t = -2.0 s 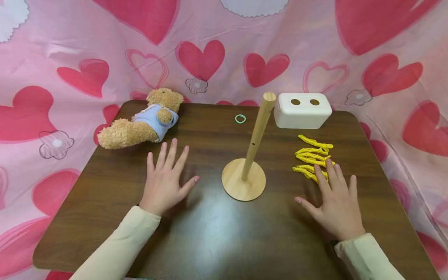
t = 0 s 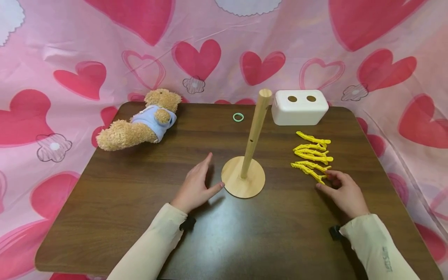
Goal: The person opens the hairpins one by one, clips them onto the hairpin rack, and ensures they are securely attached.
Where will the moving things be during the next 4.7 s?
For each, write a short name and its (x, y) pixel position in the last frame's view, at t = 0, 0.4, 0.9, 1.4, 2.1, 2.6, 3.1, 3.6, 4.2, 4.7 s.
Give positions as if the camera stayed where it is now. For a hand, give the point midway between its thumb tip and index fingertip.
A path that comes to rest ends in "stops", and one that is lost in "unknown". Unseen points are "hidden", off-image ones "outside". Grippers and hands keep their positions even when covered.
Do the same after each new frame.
yellow hair clip: (308, 171) (308, 171) (307, 171) (305, 170) (293, 165) (281, 163) (266, 162) (258, 161) (256, 158) (250, 158)
left hand: (217, 169) (224, 173) (229, 177) (230, 176) (229, 171) (229, 169) (228, 165) (228, 162) unknown
right hand: (322, 179) (323, 180) (323, 180) (320, 180) (306, 176) (294, 174) (280, 172) (271, 170) (268, 164) (263, 165)

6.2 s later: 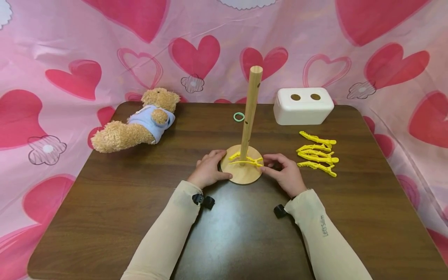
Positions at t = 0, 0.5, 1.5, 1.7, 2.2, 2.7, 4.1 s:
yellow hair clip: (318, 166) (318, 166) (318, 166) (316, 169) (314, 172) (309, 168) (276, 163)
right hand: (263, 163) (282, 162) (323, 166) (327, 168) (331, 176) (323, 174) (290, 172)

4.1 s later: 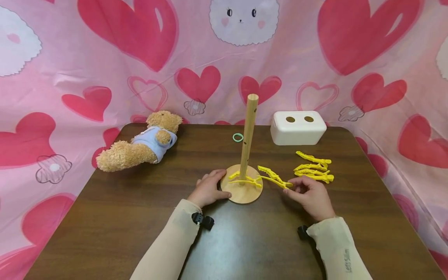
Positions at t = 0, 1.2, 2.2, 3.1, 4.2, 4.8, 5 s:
yellow hair clip: (274, 178) (249, 177) (245, 176) stops
yellow hair clip: (316, 177) (316, 177) (316, 177) (316, 177) (324, 180) stops
right hand: (288, 188) (265, 185) (259, 179) (284, 168) (339, 167) (351, 179) (351, 181)

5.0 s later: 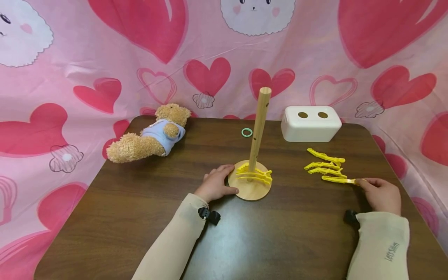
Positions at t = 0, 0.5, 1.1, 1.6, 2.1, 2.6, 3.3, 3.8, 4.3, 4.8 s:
yellow hair clip: (339, 180) (337, 172) (328, 166) (306, 162) (292, 164) (279, 165) (260, 168) (255, 167) stops
right hand: (366, 182) (358, 177) (344, 170) (325, 166) (310, 167) (295, 167) (275, 171) (269, 171) (270, 171) (290, 161)

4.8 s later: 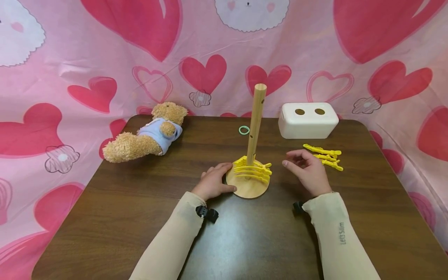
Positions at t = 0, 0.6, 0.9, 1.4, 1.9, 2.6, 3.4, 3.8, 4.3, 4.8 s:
yellow hair clip: (330, 164) (330, 164) (322, 160) (320, 162) (305, 149) (286, 150) (261, 159) (255, 160) stops
right hand: (287, 158) (326, 155) (338, 162) (335, 169) (322, 155) (302, 157) (276, 165) (269, 166) (265, 165) (273, 159)

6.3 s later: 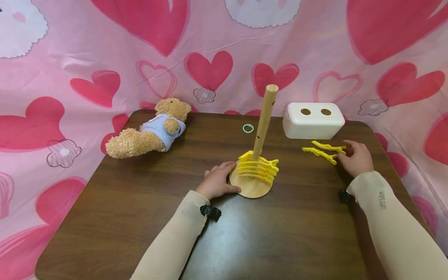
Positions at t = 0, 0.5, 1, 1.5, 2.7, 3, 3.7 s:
yellow hair clip: (320, 153) (320, 153) (316, 154) (299, 155) (271, 159) (265, 158) (260, 160)
right hand: (345, 148) (338, 157) (332, 160) (317, 164) (285, 166) (280, 164) (275, 161)

